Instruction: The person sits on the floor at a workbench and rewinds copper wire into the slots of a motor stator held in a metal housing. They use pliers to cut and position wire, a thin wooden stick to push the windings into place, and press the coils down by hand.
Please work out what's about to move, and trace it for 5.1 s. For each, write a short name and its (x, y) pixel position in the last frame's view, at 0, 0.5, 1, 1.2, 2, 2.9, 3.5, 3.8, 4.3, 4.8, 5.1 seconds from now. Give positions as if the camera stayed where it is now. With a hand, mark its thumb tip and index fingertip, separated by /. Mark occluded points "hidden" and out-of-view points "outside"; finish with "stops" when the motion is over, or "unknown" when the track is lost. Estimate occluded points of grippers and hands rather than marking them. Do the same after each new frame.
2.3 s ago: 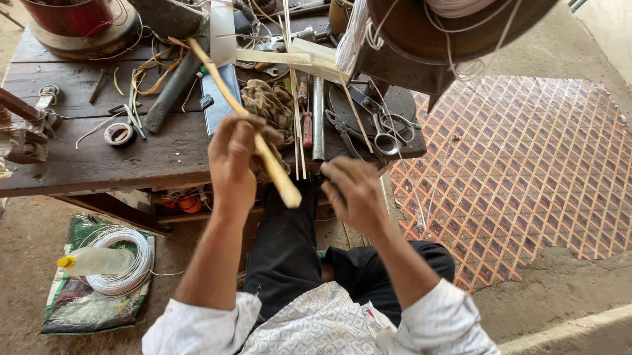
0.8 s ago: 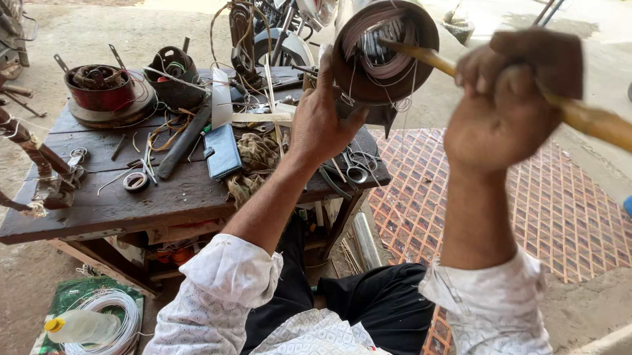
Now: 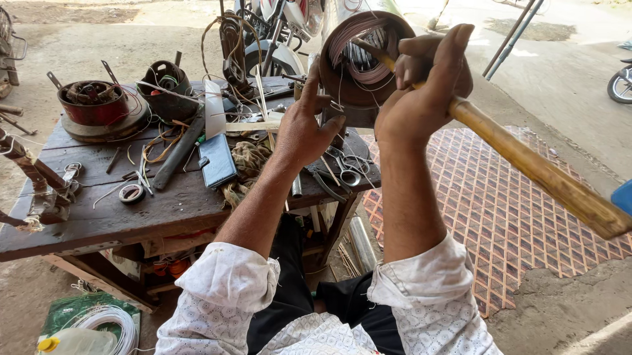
long bamboo stick: (464, 111) (476, 152) (495, 126) (505, 118) (466, 101) (470, 130) (461, 133) (426, 94) (475, 115) (480, 100) (497, 118)
left hand: (341, 121)/(311, 60) (337, 119)/(307, 71) (380, 116)/(351, 59) (367, 126)/(354, 66) (359, 128)/(358, 66) (350, 125)/(353, 67) (354, 128)/(354, 64) (353, 128)/(353, 64) (355, 125)/(355, 63) (353, 121)/(355, 62) (354, 117)/(354, 63)
right hand: (466, 41)/(424, 53) (530, 96)/(447, 115) (605, 112)/(511, 117) (598, 102)/(508, 108) (466, 43)/(415, 64) (523, 99)/(438, 111) (486, 72)/(418, 90) (428, 33)/(386, 50) (552, 88)/(462, 95) (503, 35)/(435, 60) (525, 29)/(438, 78)

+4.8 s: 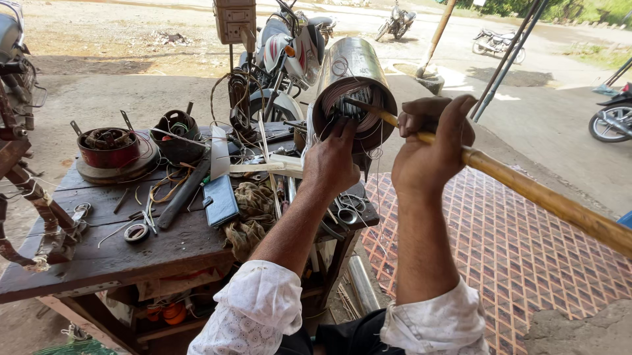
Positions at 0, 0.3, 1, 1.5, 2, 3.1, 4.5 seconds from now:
long bamboo stick: (459, 153) (472, 168) (489, 113) (482, 73) (511, 91) (471, 75) (455, 123)
left hand: (350, 166)/(350, 115) (351, 162)/(349, 116) (357, 171)/(347, 122) (365, 170)/(355, 114) (366, 174)/(353, 117) (370, 172)/(358, 123) (373, 173)/(360, 119)
right hand: (471, 102)/(418, 119) (486, 102)/(421, 135) (592, 84)/(500, 104) outside/(516, 66) (603, 50)/(495, 88) (556, 8)/(495, 63) (501, 91)/(435, 114)

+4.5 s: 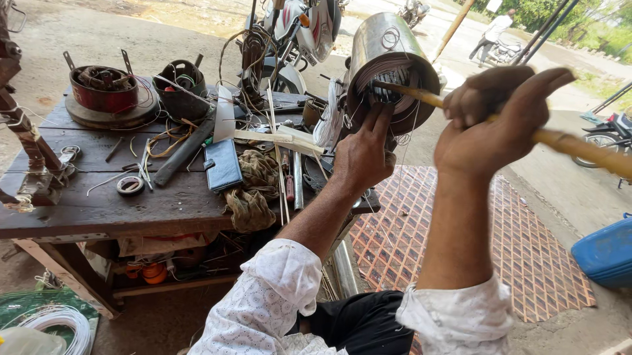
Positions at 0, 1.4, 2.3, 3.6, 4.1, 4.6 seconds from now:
long bamboo stick: (494, 120) (418, 269) (251, 172) (261, 199) stops
dark-handled pliers: (312, 180) (312, 180) (312, 180) (312, 180) (321, 196) (315, 223)
short thin wooden stick: hidden hidden hidden (226, 271) (245, 288) (260, 300)
left hand: (387, 160)/(386, 101) (339, 238)/(346, 194) (278, 240)/(280, 246) (231, 266)/(238, 266) (246, 283)/(249, 283) (264, 295)/(262, 295)
right hand: (566, 92)/(482, 107) outside/(537, 316) (331, 216)/(340, 212) (302, 273)/(312, 270) (315, 219)/(321, 214) (307, 240)/(320, 241)

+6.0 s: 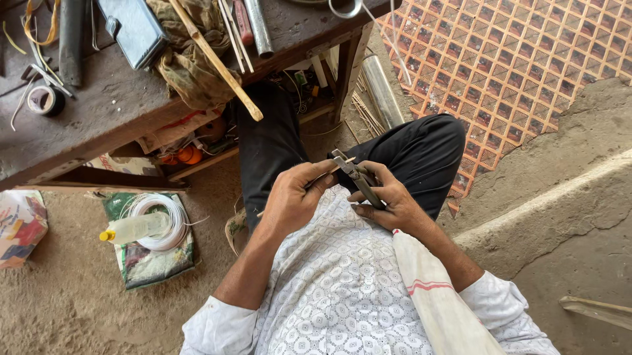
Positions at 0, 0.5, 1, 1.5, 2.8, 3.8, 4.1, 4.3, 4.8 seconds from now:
long bamboo stick: (199, 41) (199, 41) (199, 41) (199, 41) (175, 12) outside stops
dark-handled pliers: (355, 176) (370, 178) (379, 176) (375, 177) outside stops
short thin wooden stick: (314, 180) (321, 170) (312, 162) (308, 169) (290, 158) outside outside outside outside
left hand: (329, 180)/(335, 163) (317, 178)/(321, 163) (317, 164)/(318, 145) (312, 171)/(314, 153) (262, 122)/(271, 114) outside outside outside outside
right hand: (355, 213)/(351, 199) (350, 201)/(361, 191) (349, 197)/(366, 192) (348, 197)/(365, 193) (287, 85)/(290, 62) outside outside outside outside

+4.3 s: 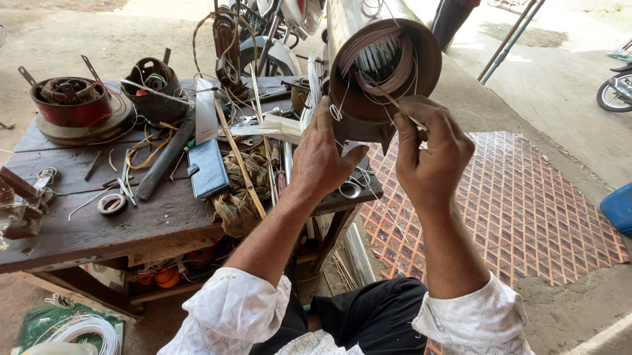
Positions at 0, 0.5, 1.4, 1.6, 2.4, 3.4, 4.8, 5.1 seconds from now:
short thin wooden stick: (397, 105) (371, 99) hidden hidden hidden hidden hidden (366, 109)
left hand: (363, 149)/(319, 99) (350, 91)/(365, 69) (423, 53)/(370, 72) (422, 52)/(367, 92) (425, 53)/(367, 93) (422, 59)/(358, 103) (386, 91)/(374, 70) (318, 131)/(302, 94)
right hand: (400, 113)/(404, 108) (383, 120)/(381, 114) (367, 127)/(365, 116) (371, 125)/(371, 118) (363, 122)/(365, 113) (360, 122)/(361, 113) (357, 120)/(360, 108) (322, 231)/(329, 223)

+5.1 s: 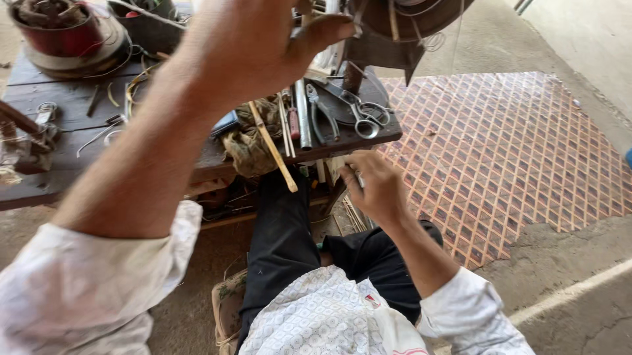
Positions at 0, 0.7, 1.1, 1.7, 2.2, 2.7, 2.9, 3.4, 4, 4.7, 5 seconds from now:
dark-handled pliers: (318, 108) (324, 123) (346, 141) (414, 63) (402, 111) (390, 98) (393, 72) (394, 108) (330, 236) stops
short thin wooden stick: (393, 20) (393, 20) (393, 20) outside (405, 13) outside hidden hidden hidden hidden hidden
left hand: (343, 40)/outside (348, 5)/outside (375, 31)/outside (399, 31)/(406, 21) (395, 29)/(406, 3) (338, 25)/outside (326, 25)/outside (305, 44)/(332, 18) (298, 141)/(304, 129) (270, 117)/(268, 103) (277, 134)/(275, 119)
right hand: (337, 166)/(345, 158) (319, 154)/(339, 149) (339, 167)/(355, 155) (384, 84)/(420, 83) (365, 108)/(403, 111) (352, 91)/(391, 90) (358, 92)/(390, 92) (365, 123)/(396, 113) (322, 264)/(329, 247) (329, 260)/(336, 244) (331, 264)/(336, 243)

